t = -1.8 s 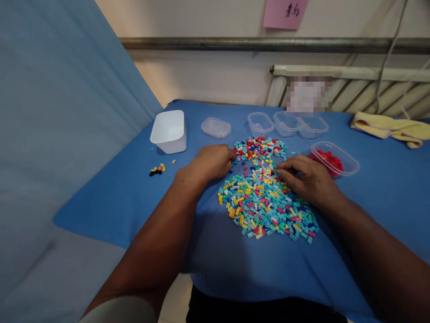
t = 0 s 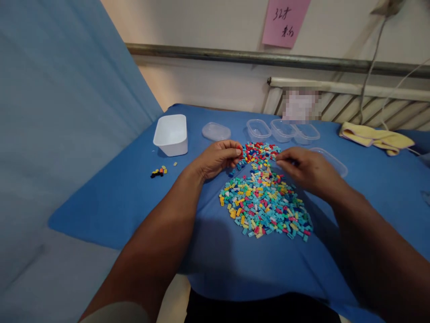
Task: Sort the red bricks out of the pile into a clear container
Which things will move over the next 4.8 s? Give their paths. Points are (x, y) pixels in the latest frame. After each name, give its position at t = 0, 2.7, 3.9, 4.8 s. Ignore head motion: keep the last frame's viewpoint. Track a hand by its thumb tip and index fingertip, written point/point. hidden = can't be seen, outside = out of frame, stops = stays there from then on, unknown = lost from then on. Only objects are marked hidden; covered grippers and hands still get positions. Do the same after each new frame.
clear container with red bricks: (331, 162) (309, 160) (331, 158) (331, 158)
left hand: (245, 154)/(240, 151) (278, 159)/(277, 146) (274, 177)/(265, 157) (259, 209)/(252, 180)
right hand: (280, 162)/(276, 161) (337, 147)/(319, 151) (288, 173)/(283, 160) (280, 187)/(270, 176)

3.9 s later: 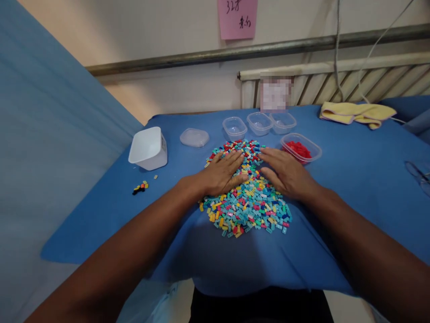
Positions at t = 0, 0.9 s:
left hand: (250, 176)/(244, 156) (235, 212)/(232, 182)
right hand: (263, 170)/(258, 157) (257, 186)/(247, 176)

